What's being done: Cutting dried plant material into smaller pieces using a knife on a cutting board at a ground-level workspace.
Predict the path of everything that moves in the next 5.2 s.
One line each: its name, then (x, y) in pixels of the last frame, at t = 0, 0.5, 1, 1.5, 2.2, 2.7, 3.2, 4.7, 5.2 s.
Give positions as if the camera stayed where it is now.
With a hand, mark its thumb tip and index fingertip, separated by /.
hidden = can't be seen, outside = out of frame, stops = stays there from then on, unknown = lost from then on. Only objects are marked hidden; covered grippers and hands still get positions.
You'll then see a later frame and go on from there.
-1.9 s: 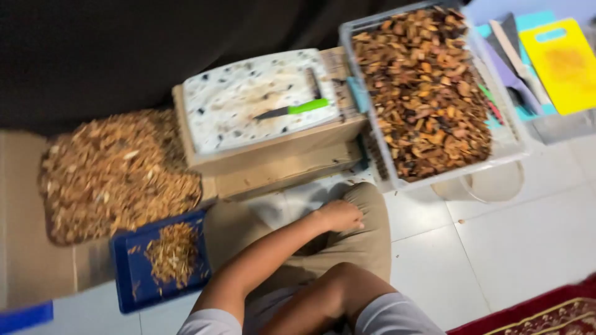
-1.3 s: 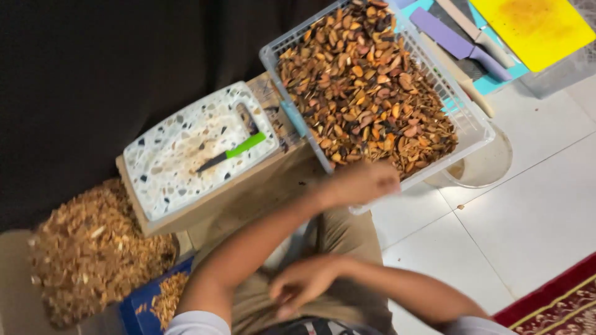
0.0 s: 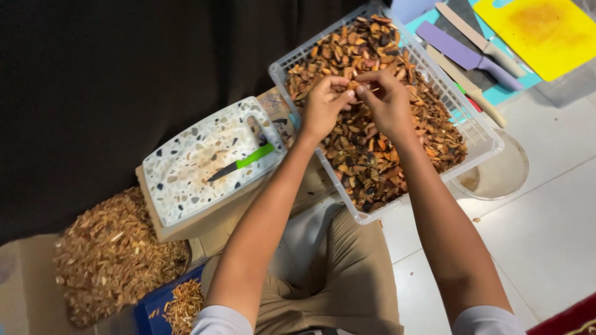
green-handled knife: (240, 164) (240, 164) (243, 161) (246, 158) (225, 157) (215, 173) (228, 167) stops
orange-brown dried plant piece: (354, 86) (271, 144) (197, 187) (183, 171) (186, 168) stops
left hand: (353, 91)/(349, 81) (263, 139)/(267, 129) (195, 191)/(195, 180) (183, 174)/(180, 169) (187, 172)/(179, 164) (193, 171)/(187, 165) (195, 169)/(190, 164) (190, 171)/(188, 166) (190, 170)/(187, 165)
right hand: (356, 88)/(358, 75) (269, 149)/(272, 132) (201, 192)/(198, 181) (209, 172)/(204, 166) (216, 183)/(215, 176) (198, 196)/(205, 188) (219, 189)/(225, 175) (215, 183)/(226, 179) (219, 188)/(229, 176)

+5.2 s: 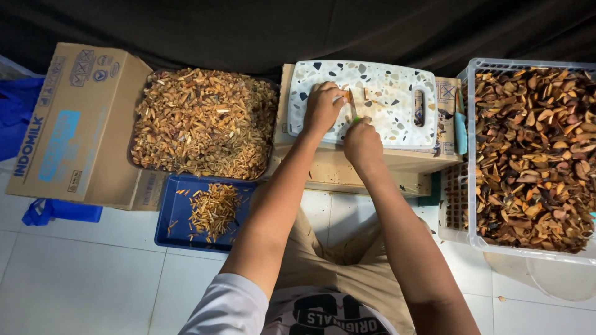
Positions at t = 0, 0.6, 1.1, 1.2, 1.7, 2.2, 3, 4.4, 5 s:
green-handled knife: (355, 116) (355, 117) (349, 112) (351, 110) (373, 112) (353, 118) (351, 115) (364, 119) (354, 120)
orange-brown dried plant piece: (346, 96) (346, 98) (343, 97) (343, 95) (343, 97) (344, 98) (345, 97) (336, 95) (328, 93)
left hand: (344, 100)/(345, 94) (345, 101)/(345, 96) (343, 101)/(343, 97) (343, 100)/(342, 96) (343, 101)/(343, 97) (342, 101)/(343, 98) (341, 101)/(343, 98) (338, 97)/(336, 99) (326, 95)/(332, 91)
right hand: (358, 133)/(368, 128) (353, 128)/(365, 130) (350, 119)/(354, 122) (351, 119)/(355, 122) (366, 122)/(379, 127) (353, 133)/(366, 127) (351, 130)/(354, 134) (364, 134)/(370, 134) (353, 134)/(359, 136)

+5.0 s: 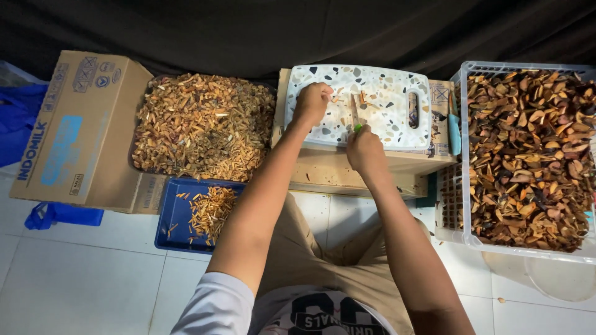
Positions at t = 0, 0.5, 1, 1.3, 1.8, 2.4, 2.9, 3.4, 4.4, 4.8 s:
green-handled knife: (356, 122) (348, 120) (345, 118) (345, 118) (345, 118) (344, 115) (363, 119) (375, 125) (353, 118) (351, 118)
orange-brown dried plant piece: (330, 96) (335, 98) (337, 100) (337, 100) (339, 100) (337, 98) (340, 98) (359, 98) (342, 99) (344, 99)
left hand: (327, 98)/(333, 93) (333, 102)/(338, 97) (336, 102)/(338, 97) (338, 103)/(339, 98) (336, 102)/(339, 100) (334, 102)/(338, 101) (338, 103)/(342, 96) (357, 104)/(357, 96) (340, 102)/(340, 92) (340, 103)/(342, 95)
right hand: (354, 136)/(361, 138) (346, 134)/(357, 130) (345, 133)/(352, 131) (345, 133)/(353, 131) (345, 134)/(350, 135) (343, 129)/(350, 130) (362, 134)/(369, 135) (375, 138)/(375, 143) (353, 133)/(359, 131) (351, 134)/(357, 132)

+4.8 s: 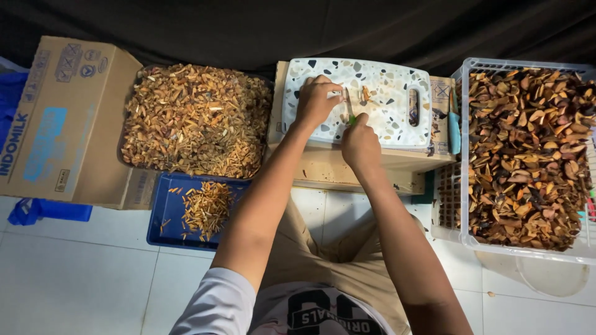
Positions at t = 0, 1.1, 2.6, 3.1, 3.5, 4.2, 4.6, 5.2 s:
green-handled knife: (351, 114) (350, 114) (387, 117) (378, 119) (357, 114) (347, 113) stops
orange-brown dried plant piece: (344, 94) (342, 94) (361, 95) (343, 94) stops
left hand: (340, 98)/(342, 90) (340, 98)/(341, 93) (365, 102)/(360, 90) (343, 100)/(340, 92) (337, 101)/(336, 91) stops
right hand: (352, 131)/(357, 128) (352, 133)/(361, 128) (383, 130)/(389, 135) (375, 130)/(379, 136) (358, 128)/(363, 130) (349, 127)/(357, 127) (350, 128)/(357, 127) (344, 120)/(352, 127)

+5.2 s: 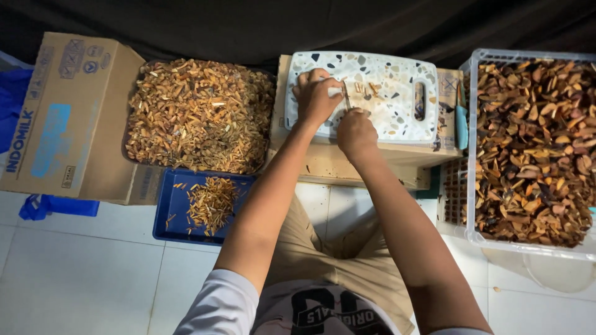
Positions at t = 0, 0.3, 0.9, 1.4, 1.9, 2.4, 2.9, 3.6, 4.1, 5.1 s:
green-handled knife: (348, 106) (348, 109) (388, 107) (395, 113) (367, 113) (353, 107) (352, 108) (351, 107) (350, 110) (356, 110)
orange-brown dried plant piece: (343, 89) (342, 89) (359, 88) (371, 86) (345, 87) (343, 86) (343, 88) stops
left hand: (338, 98)/(339, 90) (338, 97)/(337, 89) (357, 90)/(356, 85) (375, 92)/(371, 83) (345, 96)/(343, 80) (342, 96)/(341, 85) (342, 95)/(341, 86) (343, 94)/(342, 91) (342, 93)/(341, 88) (338, 96)/(339, 91)
right hand: (347, 115)/(355, 123) (348, 122)/(354, 127) (385, 120)/(387, 127) (395, 127)/(390, 136) (369, 124)/(368, 132) (351, 120)/(359, 123) (353, 124)/(361, 122) (350, 123)/(363, 115) (351, 127)/(364, 119) (359, 123)/(366, 127)

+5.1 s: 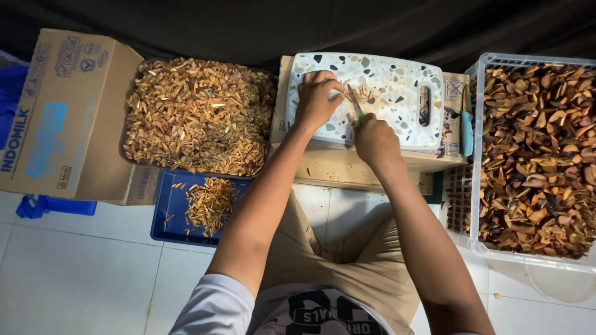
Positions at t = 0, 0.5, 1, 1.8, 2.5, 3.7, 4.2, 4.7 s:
green-handled knife: (359, 113) (365, 115) (368, 114) (370, 112) (369, 116) (372, 119) (392, 97) (377, 88)
right hand: (362, 126)/(369, 130) (370, 131)/(378, 130) (375, 126)/(381, 126) (375, 124)/(382, 125) (375, 127)/(381, 129) (377, 133)/(382, 134) (398, 115)/(405, 110) (380, 83)/(380, 76)

